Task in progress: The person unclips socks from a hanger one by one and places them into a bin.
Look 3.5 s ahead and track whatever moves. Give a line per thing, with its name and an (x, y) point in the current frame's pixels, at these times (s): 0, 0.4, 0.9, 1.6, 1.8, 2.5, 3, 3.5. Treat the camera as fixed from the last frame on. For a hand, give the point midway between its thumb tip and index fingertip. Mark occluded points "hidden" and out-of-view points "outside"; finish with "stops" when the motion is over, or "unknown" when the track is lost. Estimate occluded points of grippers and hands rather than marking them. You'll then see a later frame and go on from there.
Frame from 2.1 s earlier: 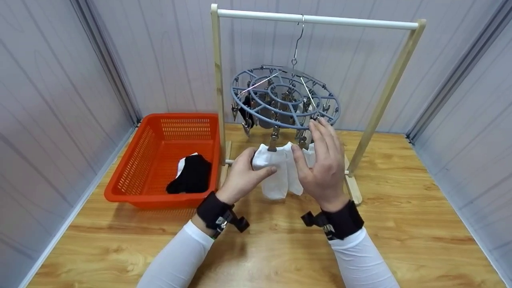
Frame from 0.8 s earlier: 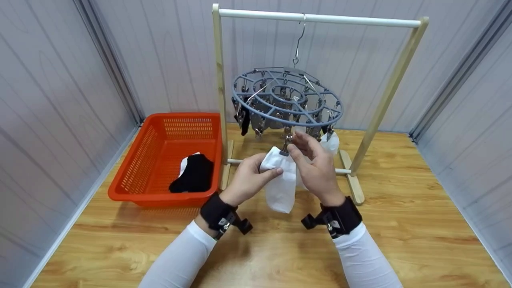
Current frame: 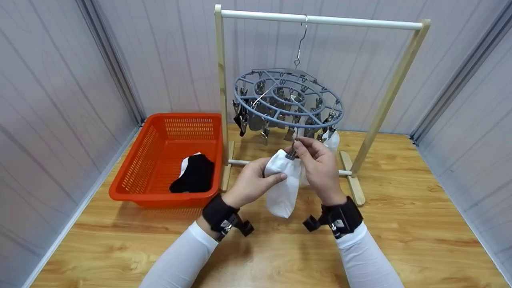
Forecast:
white sock: (282, 184) (283, 186) (283, 190) (277, 194) (276, 193) (274, 191) (268, 186) (257, 174)
left hand: (282, 169) (282, 171) (283, 174) (280, 179) (280, 179) (278, 177) (271, 171) (257, 158)
right hand: (292, 140) (294, 140) (293, 140) (293, 139) (293, 138) (301, 135) (312, 129) (310, 127)

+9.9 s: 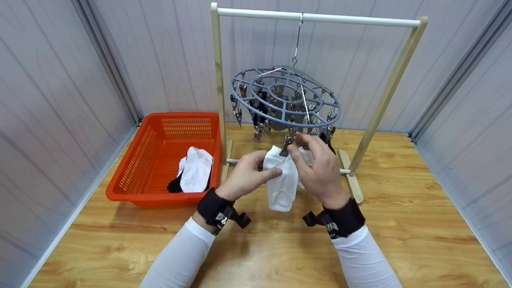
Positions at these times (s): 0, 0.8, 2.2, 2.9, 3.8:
white sock: (282, 179) (282, 182) (279, 183) (273, 181) (266, 175)
left hand: (278, 164) (281, 167) (279, 168) (274, 167) (265, 162)
right hand: (290, 140) (286, 140) (293, 140) (290, 142) (306, 130)

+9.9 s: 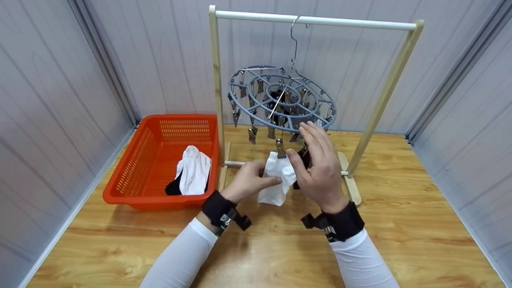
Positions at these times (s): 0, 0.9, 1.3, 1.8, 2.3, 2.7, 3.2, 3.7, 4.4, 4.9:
white sock: (278, 179) (277, 184) (279, 187) (281, 187) (281, 186) (283, 187) (276, 190) (271, 190) (267, 188) (259, 181)
left hand: (277, 174) (276, 179) (280, 182) (283, 182) (281, 180) (280, 182) (276, 183) (274, 180) (270, 178) (261, 171)
right hand: (294, 138) (292, 142) (290, 141) (287, 142) (291, 141) (294, 140) (296, 139) (295, 139) (295, 138) (308, 132)

